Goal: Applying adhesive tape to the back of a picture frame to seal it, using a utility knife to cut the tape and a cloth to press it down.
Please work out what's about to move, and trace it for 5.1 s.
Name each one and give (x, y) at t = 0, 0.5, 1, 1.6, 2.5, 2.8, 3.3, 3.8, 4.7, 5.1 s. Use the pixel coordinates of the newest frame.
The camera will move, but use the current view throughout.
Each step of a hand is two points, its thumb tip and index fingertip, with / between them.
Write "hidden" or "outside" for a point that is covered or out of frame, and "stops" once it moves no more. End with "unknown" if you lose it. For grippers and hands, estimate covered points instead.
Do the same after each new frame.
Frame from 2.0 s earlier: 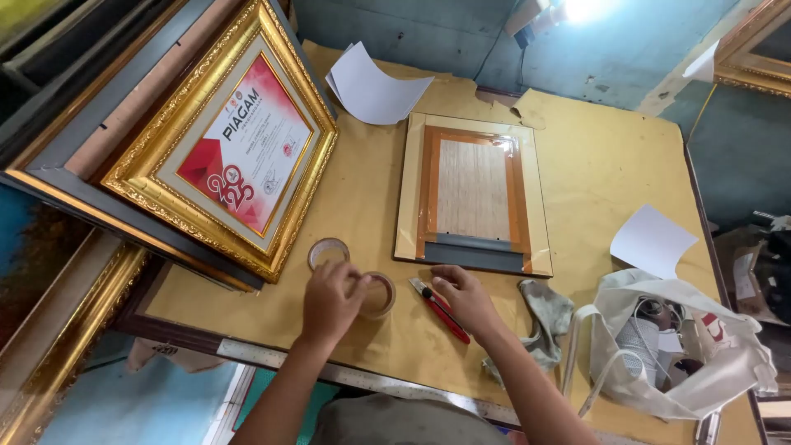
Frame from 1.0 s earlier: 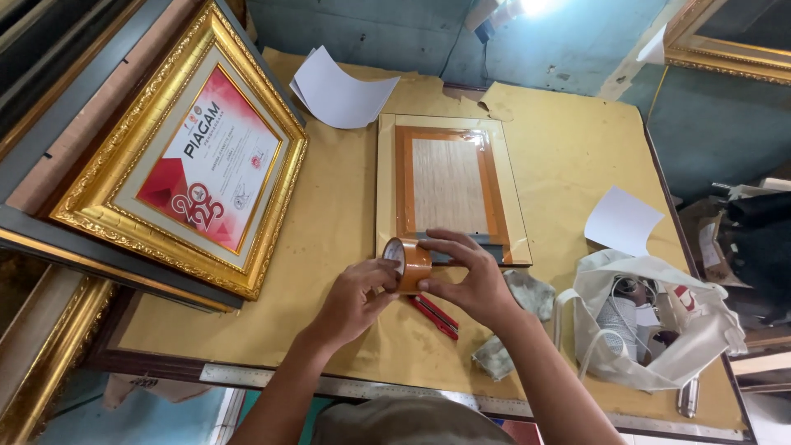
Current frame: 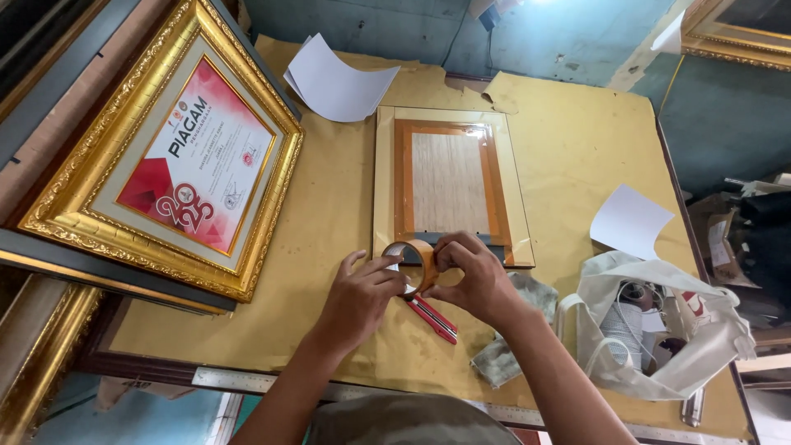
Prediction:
brown packing tape roll: (410, 267) (410, 263) (410, 272) (416, 272) (356, 236) (364, 230) (376, 222) (393, 219) stops
left hand: (393, 288)/(402, 292) (393, 286)/(401, 292) (392, 291)/(401, 296) (398, 291)/(400, 295) (360, 252)/(357, 222) (383, 231)/(354, 205) (400, 219)/(370, 213) (417, 221)/(379, 206) (422, 230)/(385, 204) (421, 227)/(383, 204)
right hand: (426, 289)/(444, 272) (443, 271)/(449, 258) (435, 263)/(436, 232) (449, 270)/(442, 259) (503, 224)/(504, 225) (499, 230)/(502, 234) (512, 234)/(512, 239) (516, 233)/(516, 240) stops

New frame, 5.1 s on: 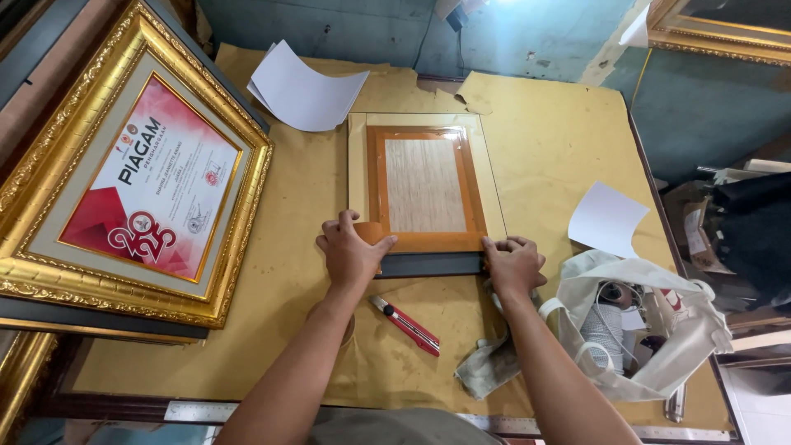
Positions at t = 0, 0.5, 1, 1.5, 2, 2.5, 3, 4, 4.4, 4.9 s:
gray cloth: (492, 356) (492, 356) (492, 356) (492, 356) (492, 356) (492, 356) (491, 359) (472, 308) (423, 311) (480, 312)
left hand: (395, 242)/(355, 220) (393, 242)/(354, 222) (392, 240)/(355, 219) (396, 241)/(356, 221) (393, 241)/(354, 222) (392, 241)/(356, 223) (391, 243)/(353, 225) (396, 244)/(360, 229) (404, 246)/(366, 231) (408, 247)/(369, 234)
right hand: (487, 239)/(495, 250) (482, 227)/(484, 241) (490, 240)/(494, 250) (486, 241)/(496, 252) (486, 242)/(511, 238) (487, 237)/(513, 230) (499, 300)/(499, 293) (483, 281)/(486, 238) (397, 289)/(398, 245) (490, 277)/(485, 234)

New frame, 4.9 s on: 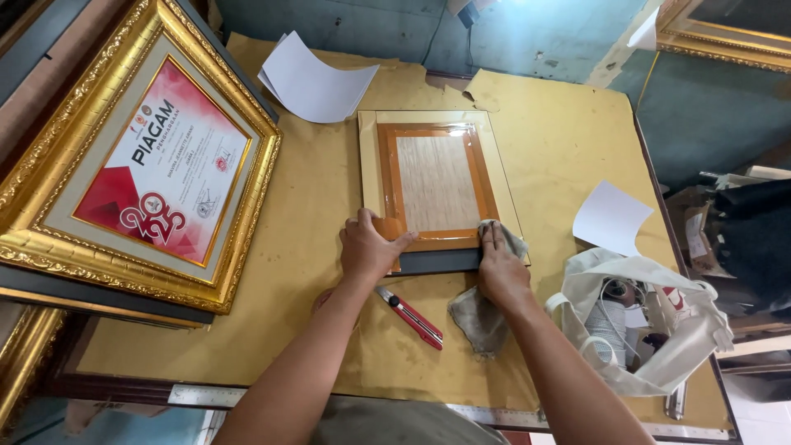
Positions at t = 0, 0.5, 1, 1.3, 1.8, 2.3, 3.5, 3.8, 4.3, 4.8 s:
brown packing tape roll: (386, 230) (372, 239) stops
red utility knife: (413, 318) (413, 318) (413, 318) (413, 318) (413, 318) (413, 318) (413, 318) (413, 318) (409, 310) (399, 263)
gray cloth: (484, 303) (484, 306) (473, 311) (426, 311) (420, 313) (472, 300) (450, 310) (488, 307) (495, 289) (495, 289)
left hand: (415, 237)/(376, 223) (384, 224)/(367, 228) stops
right hand: (494, 271)/(489, 229) (494, 271)/(490, 228) (480, 276)/(471, 234) (403, 294)/(394, 246) (397, 290)/(389, 246) (480, 268)/(472, 230) (458, 281)/(449, 237) (494, 276)/(499, 243) (405, 327)/(415, 317) (398, 262)/(406, 273)

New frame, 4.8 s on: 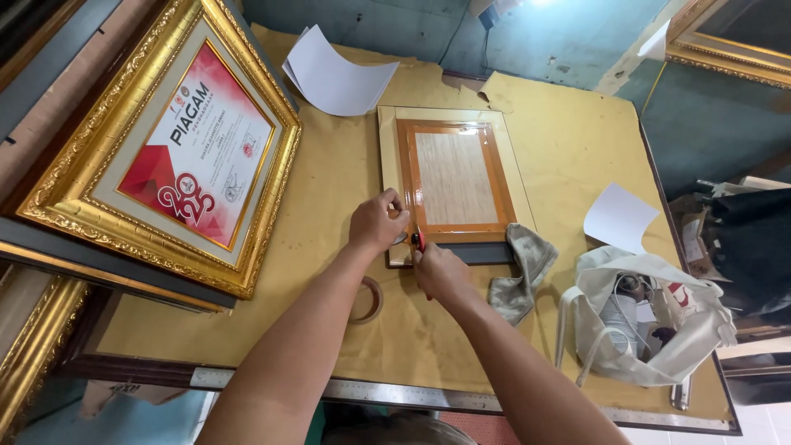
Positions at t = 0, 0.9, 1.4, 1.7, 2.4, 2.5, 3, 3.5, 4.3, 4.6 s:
brown packing tape roll: (397, 227) (395, 226) (394, 227) (381, 231) (351, 262) (363, 258) (439, 247) (475, 251) (368, 234) (372, 239)
red utility knife: (421, 252) (417, 257) (417, 266) (446, 247) (434, 324) stops
gray cloth: (523, 274) (523, 274) (523, 274) (523, 274) (523, 274) (524, 287) (482, 356) (476, 344) stops
left hand: (408, 216)/(401, 215) (407, 216)/(400, 214) (405, 216)/(399, 214) (387, 213)/(379, 215) (355, 268)/(347, 268) (367, 265)/(360, 264) (439, 255)/(432, 245) (476, 260)/(475, 252) (392, 252)/(377, 223) (390, 254)/(378, 229)
right hand: (421, 251)/(427, 263) (417, 270)/(424, 273) (416, 282)/(425, 289) (445, 261)/(449, 264) (475, 273)/(477, 260) (502, 271)/(514, 253) (463, 301)/(461, 294) (498, 243)/(497, 242) (533, 232)/(537, 233) (531, 240)/(544, 232)

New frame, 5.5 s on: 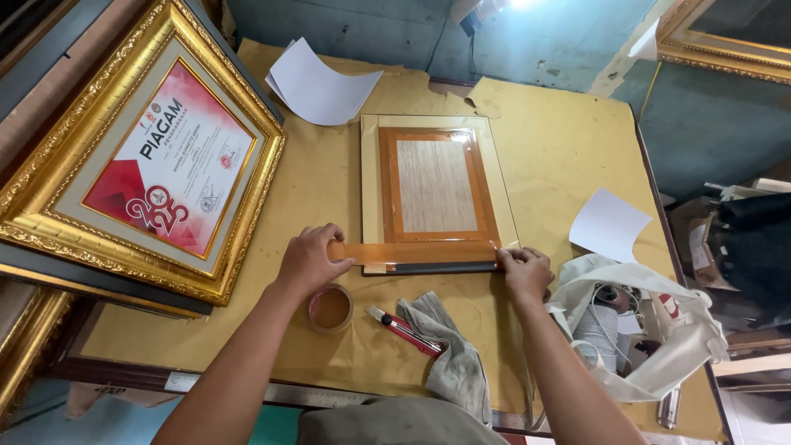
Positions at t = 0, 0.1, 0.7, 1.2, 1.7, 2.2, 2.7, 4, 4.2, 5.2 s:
gray cloth: (451, 354) (451, 354) (451, 354) (451, 354) (451, 354) (451, 354) (451, 354) (451, 354) (451, 361) (439, 312)
right hand: (501, 250)/(507, 254) (500, 250)/(505, 254) (508, 248)/(511, 252) (519, 223)/(522, 227) (506, 250)/(510, 256) (501, 251)/(506, 256) (500, 256)/(525, 248) (481, 256)/(500, 247) (410, 312)/(412, 293) (385, 277)/(382, 257)

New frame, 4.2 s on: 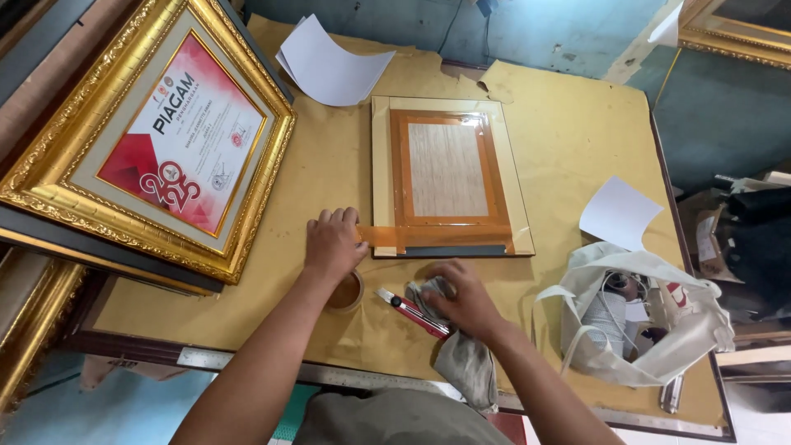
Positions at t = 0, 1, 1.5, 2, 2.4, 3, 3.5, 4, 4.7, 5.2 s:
brown packing tape roll: (353, 235) (348, 237) (349, 236) (350, 235) (348, 234) (347, 233) (347, 233) (347, 234) (350, 231) (372, 216)
red utility knife: (415, 314) (415, 314) (415, 314) (415, 314) (415, 314) (415, 314) (415, 314) (415, 314) (430, 280) (414, 261)
gray cloth: (460, 344) (446, 296) (476, 312) (475, 308) (466, 294) (447, 287) (448, 279) (491, 302) (501, 274) (501, 274)
left hand: (365, 245)/(355, 226) (362, 246)/(350, 226) (360, 245)/(349, 228) (362, 244)/(349, 227) (361, 244)/(348, 226) (361, 242)/(348, 225) (360, 244)/(349, 225) (360, 245)/(348, 226) (367, 245)/(355, 220) (393, 233)/(381, 208)
right hand: (422, 295)/(425, 276) (397, 260)/(394, 240) (490, 271)/(489, 237) (485, 269)/(476, 226) (468, 264)/(459, 225) (403, 269)/(387, 238) (403, 258)/(387, 228) (500, 268)/(500, 226) (423, 284)/(427, 277) (406, 250)/(410, 231)

